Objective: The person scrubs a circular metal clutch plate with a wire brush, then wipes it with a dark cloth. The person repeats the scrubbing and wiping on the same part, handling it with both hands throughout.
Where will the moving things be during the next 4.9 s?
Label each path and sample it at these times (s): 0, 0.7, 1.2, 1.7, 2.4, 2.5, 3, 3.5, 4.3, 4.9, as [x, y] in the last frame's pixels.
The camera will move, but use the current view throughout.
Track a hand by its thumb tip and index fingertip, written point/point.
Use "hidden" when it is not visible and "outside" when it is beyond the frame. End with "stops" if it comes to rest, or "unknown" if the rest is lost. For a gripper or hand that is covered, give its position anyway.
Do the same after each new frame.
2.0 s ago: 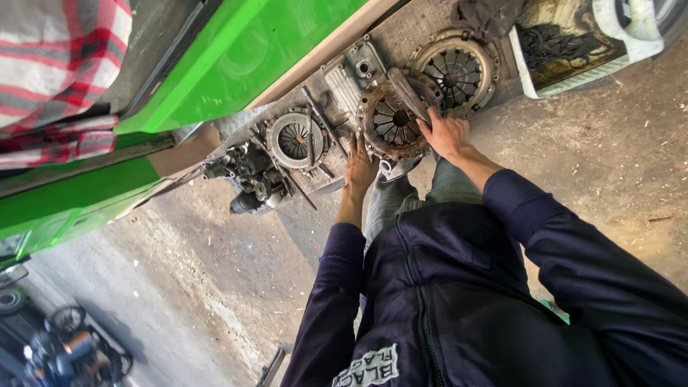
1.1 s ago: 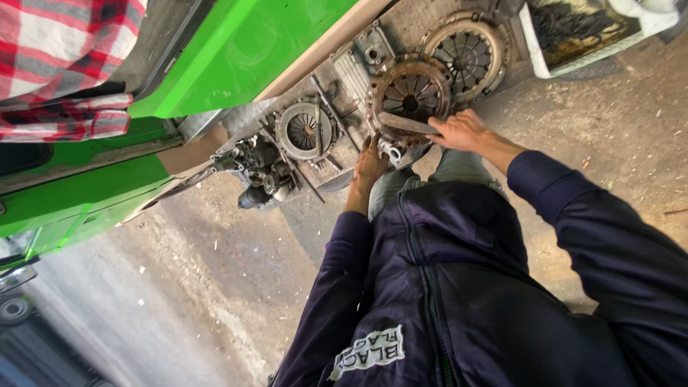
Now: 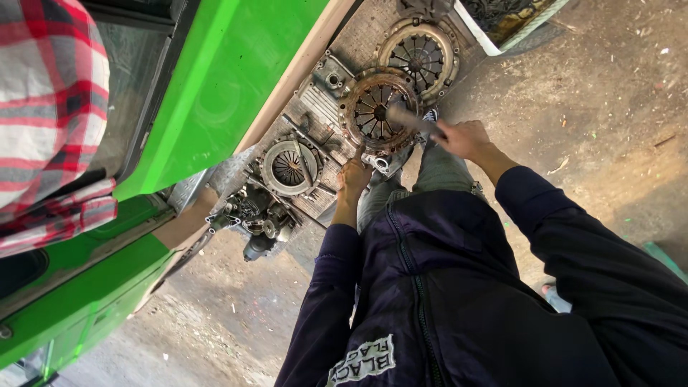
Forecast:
rusty clutch pressure plate: [381, 111] [367, 114] [374, 110] [370, 111] [385, 106] [384, 107] [386, 103] [386, 103] [376, 107] [379, 104]
wire brush: [414, 121] [416, 138] [421, 133] [411, 123] [381, 134] [398, 107] [380, 125] [376, 105] [377, 85] [381, 129]
left hand: [370, 166]/[360, 142] [371, 171]/[351, 145] [368, 175]/[349, 145] [364, 174]/[347, 146] [370, 171]/[359, 141] [370, 171]/[359, 140] [365, 155]/[356, 136] [360, 149]/[330, 141] [371, 162]/[356, 135] [371, 167]/[360, 154]
right hand: [432, 140]/[441, 129] [409, 158]/[420, 162] [419, 157]/[431, 158] [411, 150]/[425, 148] [397, 152]/[409, 143] [398, 133]/[414, 133] [394, 145]/[407, 136] [385, 131]/[400, 128] [383, 105]/[404, 112] [396, 151]/[411, 141]

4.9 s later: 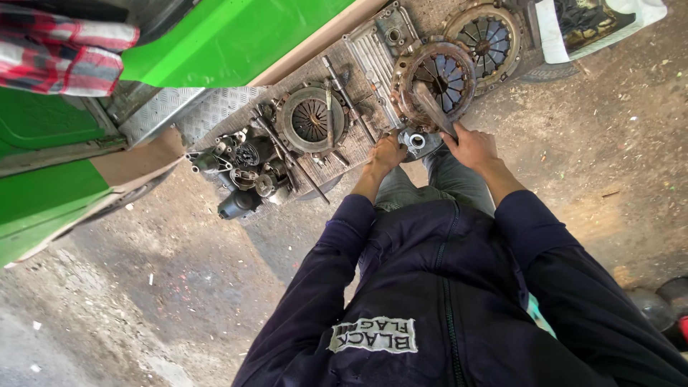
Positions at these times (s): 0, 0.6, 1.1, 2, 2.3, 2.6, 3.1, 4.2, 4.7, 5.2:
wire brush: [433, 110] [458, 80] [455, 90] [435, 81] [418, 87] [442, 77] [460, 58] [395, 114] [354, 59] [367, 48]
left hand: [405, 146]/[393, 130] [409, 134]/[403, 104] [408, 138]/[406, 107] [404, 137]/[398, 112] [405, 137]/[401, 105] [404, 136]/[399, 105] [405, 134]/[397, 106] [403, 111]/[390, 110] [352, 87]/[341, 76] [359, 83]/[344, 70]
right hand: [444, 136]/[456, 131] [449, 106]/[458, 117] [449, 116]/[463, 113] [435, 108]/[445, 121] [433, 110]/[445, 115] [447, 99]/[452, 113] [452, 78]/[455, 100] [403, 131]/[418, 119] [393, 113]/[391, 106] [366, 130]/[375, 115]

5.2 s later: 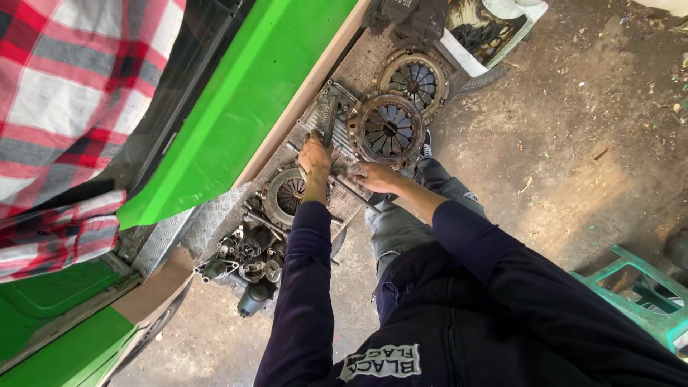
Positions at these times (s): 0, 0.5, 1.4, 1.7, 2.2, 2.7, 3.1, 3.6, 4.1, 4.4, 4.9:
rusty clutch pressure plate: [388, 129] [388, 129] [386, 140] [389, 115] [379, 114] [374, 138] [382, 144] stops
wire brush: [327, 121] [340, 126] [332, 135] stops
dark cloth: [409, 17] [409, 17] [409, 17] outside outside [389, 49] [380, 76] [380, 85] [384, 90] stops
small dark abrasive piece: [342, 170] [413, 137] [374, 99] [362, 87] [354, 106] [353, 177] [360, 172] [361, 175] [355, 175] stops
left hand: [332, 150]/[315, 146] [343, 150]/[319, 138] [367, 112]/[355, 110] [371, 79]/[357, 80] [363, 98]/[351, 97] [361, 174]/[350, 173] [371, 169]/[347, 171] [375, 170]/[346, 176] [361, 167]/[357, 170] [362, 173]/[356, 174] [362, 174]/[355, 174]
right hand: [354, 184]/[355, 169] [416, 138]/[409, 137] outside outside [379, 85]/[378, 73] [362, 120]/[356, 111] [388, 147]/[366, 148] [376, 140]/[359, 137] [384, 152]/[367, 157] [369, 141]/[354, 142] [379, 140]/[358, 150]

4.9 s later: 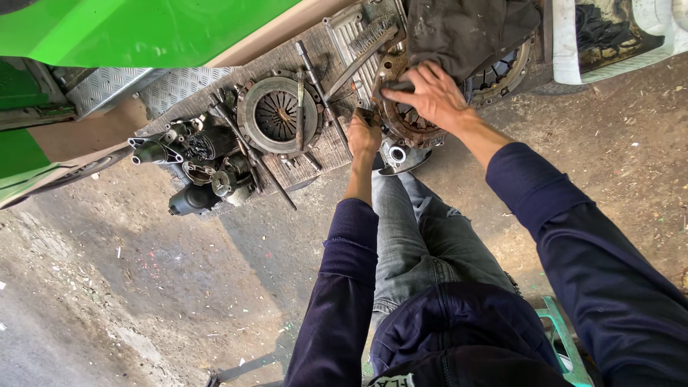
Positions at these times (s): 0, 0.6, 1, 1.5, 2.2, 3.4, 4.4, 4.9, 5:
rusty clutch pressure plate: [417, 99] [422, 95] [418, 98] [415, 94] [414, 98] [414, 99] [402, 98] [415, 97] [416, 92]
dark cloth: [468, 34] [480, 27] [465, 42] [467, 38] [462, 43] [475, 35] [455, 58] [475, 44] [476, 44]
small dark abrasive piece: [365, 114] [363, 118] [364, 119] [360, 115] [359, 122] [354, 124] [355, 120] stops
left hand: [375, 122]/[367, 117] [372, 122]/[365, 118] [372, 121]/[366, 117] [363, 118]/[363, 113] [366, 117]/[363, 116] [365, 124]/[364, 122] [363, 118]/[354, 107] [367, 122]/[361, 119] [365, 122]/[361, 120]
right hand: [420, 94]/[386, 94] [442, 59]/[444, 47] [423, 122]/[400, 115] [408, 103]/[403, 97] [425, 128]/[402, 121] [430, 65]/[430, 61] [417, 136]/[400, 135] [445, 64]/[441, 61] [454, 91]/[453, 92]

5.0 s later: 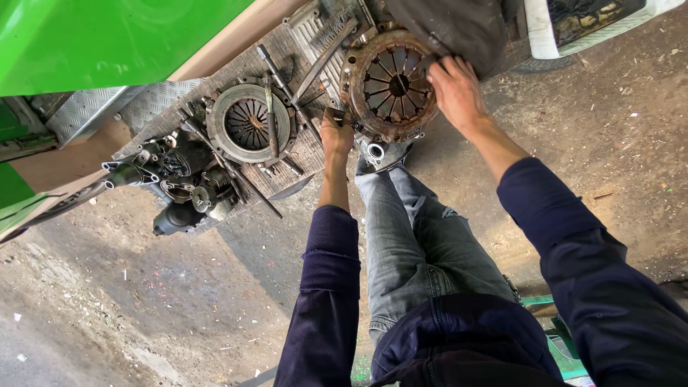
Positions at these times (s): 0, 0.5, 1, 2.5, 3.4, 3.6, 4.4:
rusty clutch pressure plate: [398, 84] [390, 96] [391, 71] [383, 89] [394, 88] [388, 84] [384, 92]
dark cloth: [451, 28] [443, 25] [447, 28] [439, 55] [448, 51] [447, 58] [451, 46]
left hand: [348, 120]/[344, 118] [344, 125]/[342, 119] [349, 107]/[341, 103] [344, 124]/[339, 118] [346, 122]/[338, 113] [348, 119]/[342, 116] [340, 127]/[333, 117]
right hand: [434, 79]/[433, 81] [417, 70]/[420, 67] [376, 94]/[380, 91] [376, 125]/[380, 119] [417, 134]/[412, 128] [382, 137]/[380, 128] [424, 110]/[425, 108]

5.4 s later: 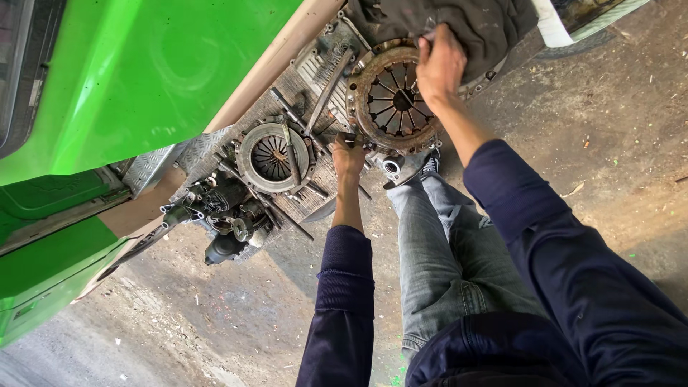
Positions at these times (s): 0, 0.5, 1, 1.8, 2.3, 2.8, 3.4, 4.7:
rusty clutch pressure plate: [400, 99] [400, 101] [396, 98] [398, 94] [405, 69] [402, 76] [405, 77] [446, 71]
dark cloth: [457, 28] [436, 23] [446, 50] [455, 37] [496, 14] [537, 27] [536, 22] [521, 17]
small dark abrasive piece: [348, 139] [347, 140] [347, 136] [349, 128] [351, 118] [347, 118] [344, 112] [412, 81]
left hand: [360, 142]/[355, 133] [360, 139]/[356, 138] [360, 137]/[357, 132] [360, 120]/[354, 121] [363, 104]/[364, 103] [359, 101]/[358, 105] [359, 100]/[355, 110] [438, 79]/[425, 69]
right hand: [423, 38]/[426, 41] [410, 53]/[416, 44] [393, 134]/[393, 129] [419, 120]/[426, 99] outside outside outside [462, 63]/[461, 39]

